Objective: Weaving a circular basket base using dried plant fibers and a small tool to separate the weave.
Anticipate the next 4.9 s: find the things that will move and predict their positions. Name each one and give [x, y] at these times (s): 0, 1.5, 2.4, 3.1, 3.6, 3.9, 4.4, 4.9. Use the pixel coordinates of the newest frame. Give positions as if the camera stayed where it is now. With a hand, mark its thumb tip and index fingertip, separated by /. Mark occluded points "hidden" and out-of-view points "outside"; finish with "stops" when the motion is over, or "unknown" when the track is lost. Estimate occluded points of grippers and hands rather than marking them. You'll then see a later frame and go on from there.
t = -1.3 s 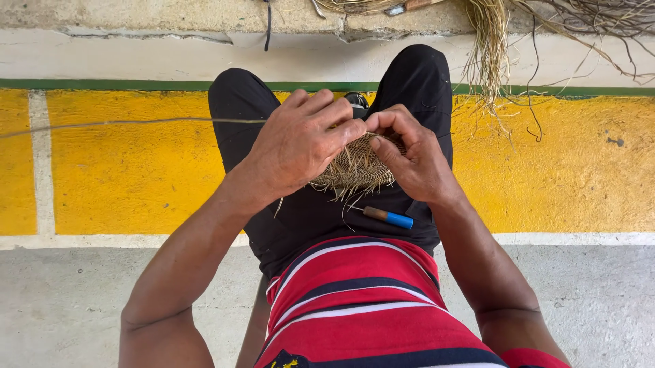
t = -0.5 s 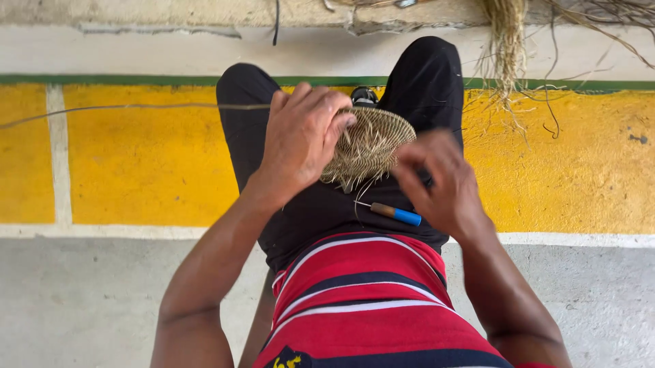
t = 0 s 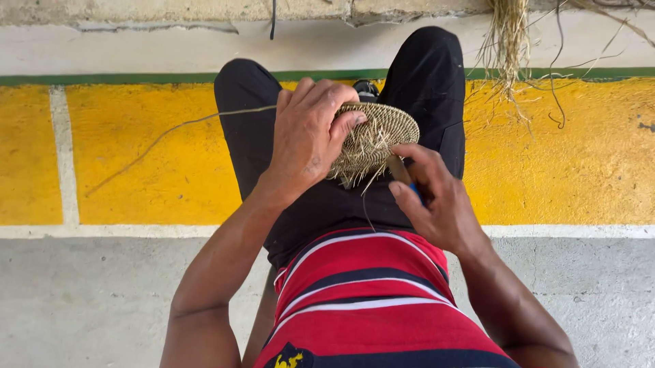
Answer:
round woven basket base: [356, 138] [355, 153] [361, 162] [357, 160] [355, 163] [351, 161] [346, 162] [346, 162]
blue-handled awl: [406, 182] [398, 188] [369, 130] [365, 129] [363, 115] [352, 99] [337, 90] [337, 90]
thin pale fiber strand: hidden hidden hidden hidden outside outside [283, 52] [418, 164]
left hand: [364, 116]/[355, 102] [363, 155]/[360, 141] [342, 116]/[346, 109] [338, 116]/[339, 109] [328, 117]/[332, 106] [312, 102]/[309, 87] [306, 45]/[311, 42] [243, 28]/[254, 38]
right hand: [393, 187]/[402, 147] [381, 192]/[375, 152] [444, 20]/[441, 22] outside outside unknown

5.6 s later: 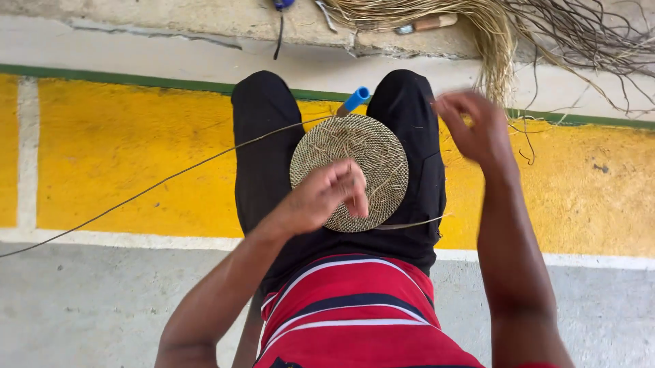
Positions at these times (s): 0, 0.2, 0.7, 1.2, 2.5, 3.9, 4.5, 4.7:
small wooden-handled knife: [427, 24] [427, 24] [432, 49] [433, 136] [503, 115] [449, 135] stops
thin pale fiber strand: [379, 227] [350, 257] [342, 252] [367, 247] [362, 210] [360, 242] stops
left hand: [359, 179]/[357, 193] [367, 203]/[363, 212] [349, 184]/[360, 179] [402, 158]/[402, 168] [386, 150]/[389, 165] [401, 172]/[402, 188] [400, 176]/[400, 191] [400, 179]/[400, 194]
right hand: [440, 106]/[443, 103] [429, 40]/[425, 41] [436, 59]/[436, 49] [430, 159]/[418, 153] [478, 147]/[480, 133] [414, 173]/[423, 157] [417, 177]/[426, 158] [419, 178]/[429, 159]

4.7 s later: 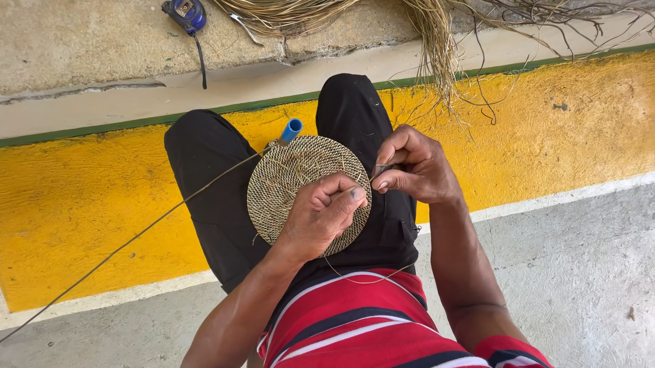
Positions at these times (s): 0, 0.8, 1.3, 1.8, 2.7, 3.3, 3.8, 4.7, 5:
small wooden-handled knife: [388, 164] [376, 177] [419, 152] [364, 173] [371, 168] [381, 171] [382, 196] [362, 15] [362, 15]
thin pale fiber strand: [334, 269] [333, 257] [334, 260] [342, 247] [343, 248] [336, 243] [334, 261] [322, 263] [333, 253]
left hand: [359, 193]/[363, 206] [355, 186]/[354, 195] [347, 188]/[349, 195] [348, 188]/[344, 181] [348, 189]/[344, 182] [337, 180]/[333, 174] [346, 186]/[344, 198] [315, 184]/[323, 187] [335, 189]/[331, 181]
right hand: [380, 182]/[386, 159] [367, 186]/[364, 177] [426, 118]/[429, 109] [364, 174]/[359, 161] [368, 170]/[359, 158] [385, 171]/[372, 160] [364, 179]/[355, 175] [355, 72]/[352, 84] [354, 175]/[357, 188]

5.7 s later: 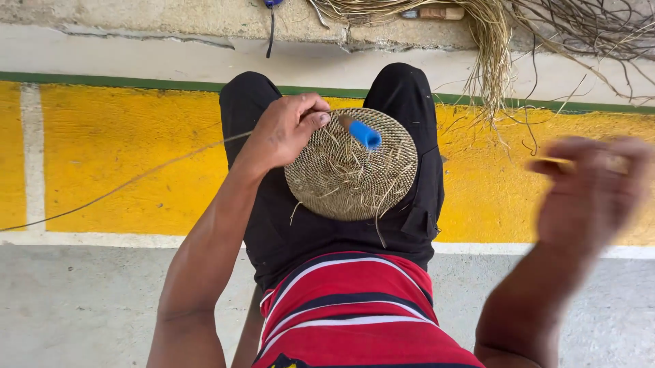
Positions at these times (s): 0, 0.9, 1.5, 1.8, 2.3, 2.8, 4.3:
round woven basket base: [351, 164] [341, 148] [359, 175] [349, 173] [346, 171] [347, 186] [352, 181]
blue-handled awl: [359, 131] [395, 240] [390, 230] stops
thin pale fiber strand: hidden [421, 147] [502, 236] [494, 208] [523, 207] [468, 245] [424, 124]
left hand: [331, 119]/[328, 117] [359, 114]/[362, 111] [375, 149]/[372, 141] [374, 152]/[368, 143] [371, 164]/[370, 154] [368, 176]/[365, 167] [370, 174]/[377, 167]
right hand: [615, 162]/[600, 157] [398, 220]/[400, 217] [391, 166]/[401, 166] [381, 166]/[389, 167] [380, 174]/[389, 169] [382, 167]/[378, 165] [525, 67]/[514, 77]

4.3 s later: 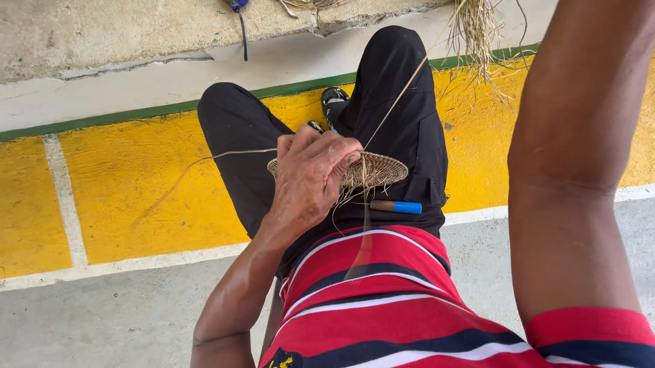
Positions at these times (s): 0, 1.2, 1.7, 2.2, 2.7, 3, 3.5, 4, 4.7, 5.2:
round woven basket base: [338, 170] [329, 164] [330, 156] [330, 158] [331, 160] [330, 182] [344, 201] [336, 192] [323, 175] [326, 173]
thin pale fiber strand: [401, 94] [413, 63] [393, 64] [481, 149] [550, 77] [385, 131] [407, 133] [365, 136] [348, 78] [343, 71]
left hand: [355, 158]/[360, 150] [361, 151]/[356, 132] [361, 137]/[352, 111] [364, 139]/[355, 113] [366, 143]/[357, 113] [345, 176]/[341, 158] [362, 227]/[362, 218] [346, 190]/[332, 182] [346, 157]/[345, 149] [344, 151]/[343, 146]
right hand: [490, 5]/[482, 19] [471, 52]/[489, 42] [409, 146]/[420, 146] [394, 138]/[405, 138] [369, 132]/[375, 131] [384, 159]/[378, 149] [468, 24]/[434, 44] [362, 191]/[370, 179] [357, 114]/[352, 113] [345, 88]/[342, 92]

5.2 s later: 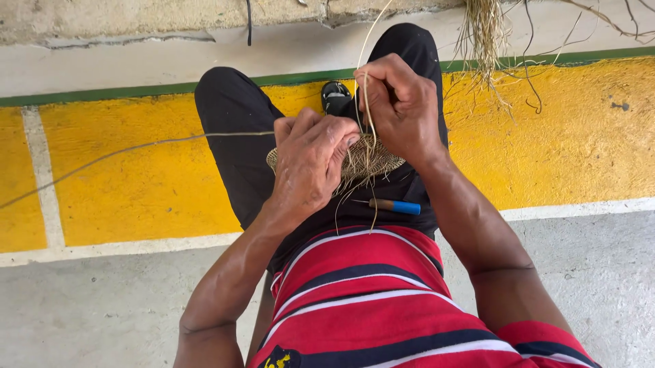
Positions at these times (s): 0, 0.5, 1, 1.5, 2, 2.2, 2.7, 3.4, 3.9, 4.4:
thin pale fiber strand: [364, 56] [368, 45] [345, 50] [421, 75] [458, 1] [442, 143] [372, 70] hidden hidden [385, 49]
left hand: [358, 136]/[357, 131] [355, 131]/[354, 123] [356, 134]/[357, 129] [368, 144]/[370, 136] [355, 149]/[376, 133] [359, 149]/[379, 133] [361, 146]/[379, 134] [362, 147]/[379, 137] [351, 132]/[370, 123] [354, 127]/[369, 119]
right hand: [364, 73]/[360, 78] [369, 94]/[361, 89] [354, 70]/[386, 86] outside/[430, 24] [455, 38]/[436, 43] [408, 92]/[388, 106] outside unknown

